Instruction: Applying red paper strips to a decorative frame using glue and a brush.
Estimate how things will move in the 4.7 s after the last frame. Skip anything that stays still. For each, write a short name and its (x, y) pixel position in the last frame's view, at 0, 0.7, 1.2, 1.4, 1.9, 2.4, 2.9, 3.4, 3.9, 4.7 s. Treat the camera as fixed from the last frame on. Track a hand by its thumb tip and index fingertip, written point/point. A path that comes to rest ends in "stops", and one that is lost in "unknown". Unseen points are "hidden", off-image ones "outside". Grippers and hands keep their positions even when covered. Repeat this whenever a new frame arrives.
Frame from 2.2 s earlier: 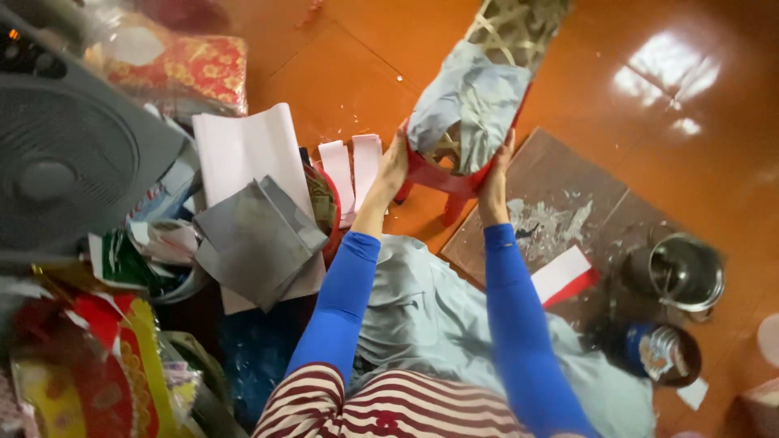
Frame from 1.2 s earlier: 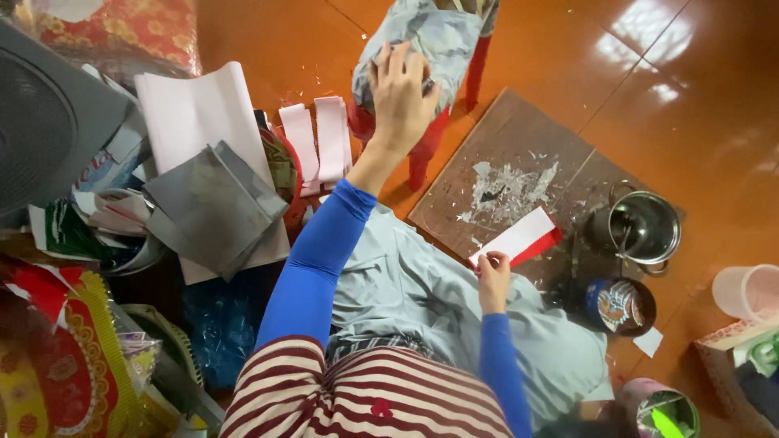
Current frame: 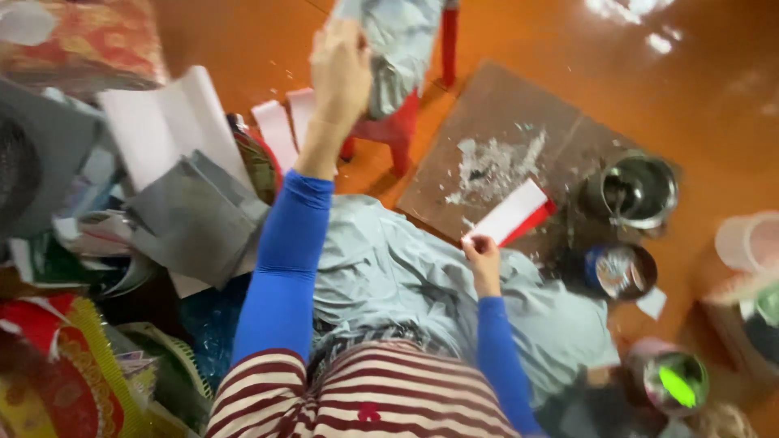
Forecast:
paper-covered bamboo animal frame with red legs: (396, 58) (347, 75) (368, 83) (379, 77) (383, 52) (390, 48) (394, 42) (395, 0) (399, 33) (386, 79)
red paper strip with white back: (506, 214) (525, 236) (504, 214) (504, 214) (504, 214) (504, 214) (504, 214) (504, 214) (507, 216) (473, 209)
left hand: (366, 47)/(359, 41) (305, 55)/(308, 67) (333, 54)/(325, 50) (340, 40)/(339, 41) (340, 18)/(339, 14) (354, 50)/(349, 48) (368, 30)/(377, 16) (381, 37)/(381, 33) (370, 68)/(383, 27) (447, 227)/(455, 227)
right hand: (465, 241)/(470, 236) (480, 260)/(486, 255) (505, 257)/(509, 252) (499, 251)/(503, 245) (497, 249)/(500, 241) (498, 246)/(500, 238) (495, 241)/(499, 235) (490, 237)/(492, 238) (483, 232)/(493, 222) (556, 218)/(579, 230)

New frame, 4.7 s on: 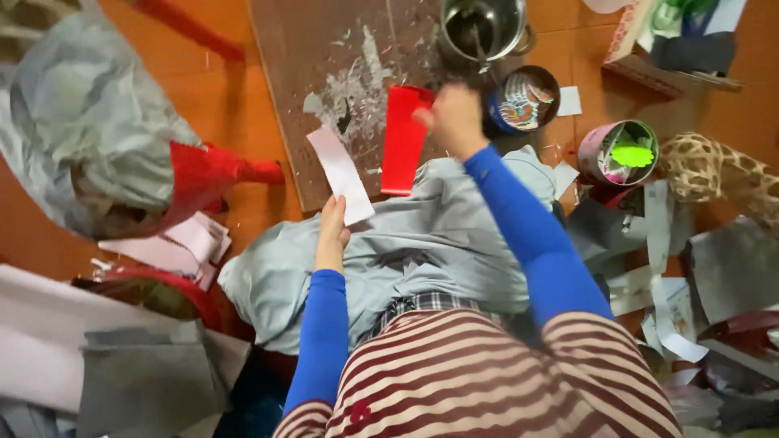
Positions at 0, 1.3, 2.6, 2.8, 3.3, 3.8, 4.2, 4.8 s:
red paper strip with white back: (340, 173) (324, 176) (326, 183) (330, 182) (333, 183) (318, 208) (311, 215) (299, 241)
long thin glue brush: (477, 49) (327, 173) (329, 186) (312, 164) (321, 169) (434, 62) (439, 75) (439, 75)
left hand: (343, 194)/(350, 186) (348, 197)/(348, 186) (344, 203)/(352, 196) (347, 200)/(358, 193) (349, 198)/(357, 192) (336, 205)/(345, 197) (326, 203)/(335, 193) (323, 196)/(334, 186)
right hand: (415, 116)/(441, 110) (375, 191)/(360, 167) (388, 203)/(378, 187) (357, 185)/(354, 169) (358, 178)/(354, 160) (452, 74)/(452, 67) (452, 102)/(447, 105) (354, 223)/(335, 207)

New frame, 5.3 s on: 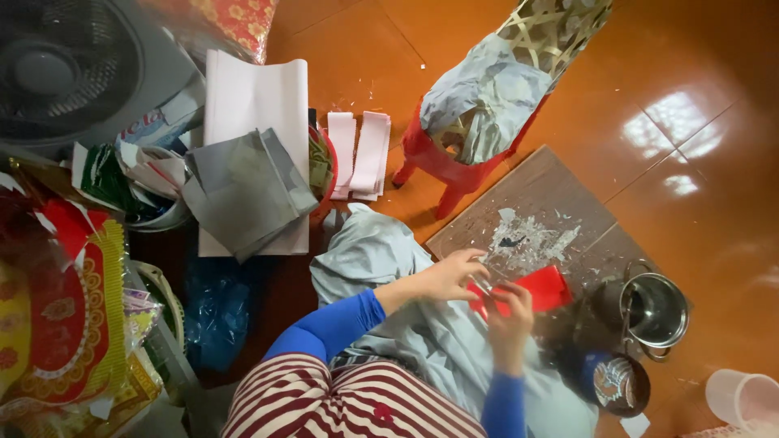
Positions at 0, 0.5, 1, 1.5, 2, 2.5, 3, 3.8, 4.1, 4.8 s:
red paper strip with white back: (484, 287) (480, 270) (459, 187) (462, 166) (466, 172) (466, 175) (458, 167) (456, 160) (449, 159) (449, 159)
left hand: (475, 298)/(486, 278) (461, 267)/(469, 259) (391, 155)/(405, 159) (409, 112)/(422, 112) (426, 114)/(432, 125) (433, 109)/(435, 120) (422, 112)/(432, 106) (425, 107)/(435, 103) (412, 113)/(418, 109) (453, 273)/(458, 271)
right hand: (490, 296)/(495, 293) (483, 288)/(489, 277) (516, 219)/(516, 214) (521, 183)/(514, 185) (526, 178)/(520, 173) (526, 177)/(539, 156) (530, 170)/(536, 153) (517, 150)/(511, 140) unknown

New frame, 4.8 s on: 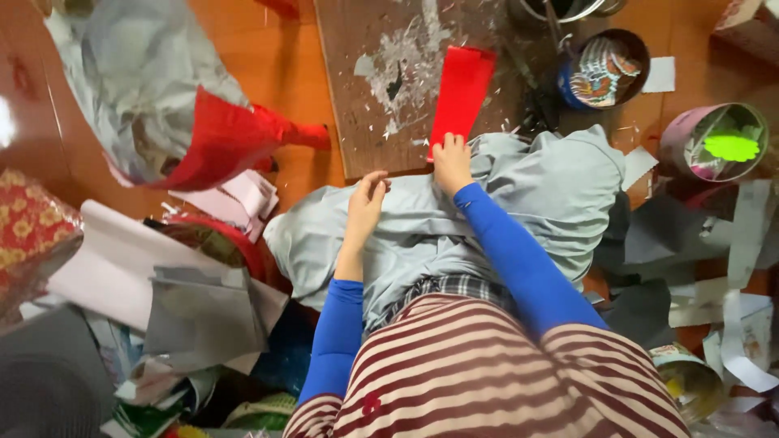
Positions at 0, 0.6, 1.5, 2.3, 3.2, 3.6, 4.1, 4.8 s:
red paper strip with white back: hidden hidden (403, 123) (393, 130) (394, 135) (390, 138) (388, 133) (391, 147)
stack of red paper strips with white backs: (460, 100) (450, 125) (441, 115) (396, 124) stops
long thin glue brush: (553, 24) (553, 24) (587, 31) (387, 121) (428, 201) (370, 130) (362, 121) (534, 38)
left hand: (383, 184)/(386, 175) (417, 170)/(411, 155) (402, 163)/(396, 151) (395, 167)/(400, 160) (394, 169)/(403, 161) (390, 168)/(401, 161) (391, 164)/(401, 158) (381, 161)/(395, 152)
right hand: (440, 157)/(439, 146) (482, 75)/(483, 66) (606, 64)/(601, 72) (432, 151)/(413, 127) (473, 229)/(459, 211) (417, 160)/(403, 134) (411, 153)/(395, 128) (461, 92)/(447, 77)

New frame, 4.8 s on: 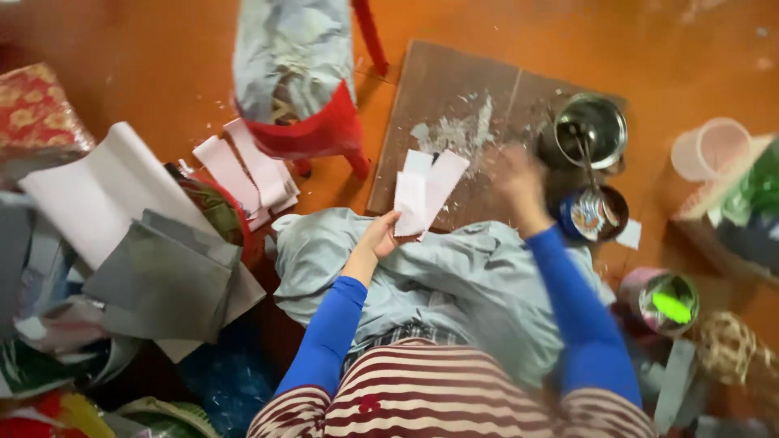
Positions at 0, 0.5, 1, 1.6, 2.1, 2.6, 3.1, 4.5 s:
red paper strip with white back: (411, 203) (391, 206) (317, 149) (304, 111) (319, 115) (326, 109) (327, 107) (272, 104)
red paper strip with white back: (419, 164) (419, 164) (419, 164) hidden hidden hidden hidden (413, 179)
left hand: (398, 211)/(412, 208) (386, 208)/(381, 195) (225, 176)/(234, 172) (203, 101)/(221, 128) (228, 85)/(239, 110) (251, 84)/(259, 104) (261, 113)/(261, 82) (358, 202)/(354, 196)
right hand: (497, 183)/(491, 168) (399, 205)/(395, 193) (386, 149)/(383, 143) (382, 113)/(379, 128) (376, 110)/(373, 119) (375, 112)/(372, 121) (378, 111)/(378, 82) (409, 212)/(410, 211)

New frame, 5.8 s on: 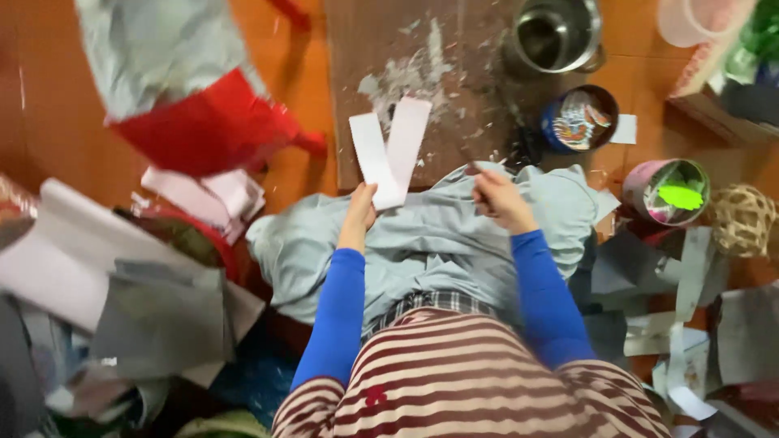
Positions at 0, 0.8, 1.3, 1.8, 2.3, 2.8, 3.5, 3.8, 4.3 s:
red paper strip with white back: (371, 156) (377, 152) (369, 156) (369, 162) (364, 164) (359, 165) (355, 162) (354, 166) (351, 171)
long thin glue brush: (475, 170) (378, 218) (398, 195) (375, 145) (426, 126) (489, 69) (506, 85) stops
left hand: (376, 183)/(381, 176) (375, 183)/(388, 181) (367, 180)/(385, 179) (366, 181)/(381, 179) (366, 180)/(380, 177) (359, 178)/(373, 173) (359, 174)/(367, 172) (357, 176)/(365, 173) (353, 185)/(348, 181)
right hand: (477, 175)/(467, 169) (421, 254)/(413, 230) (436, 234)/(429, 214) (406, 179)/(397, 154) (428, 139)/(424, 119) (470, 107)/(463, 87) (374, 214)/(365, 213) (371, 208)/(368, 206) (363, 183)/(361, 163)

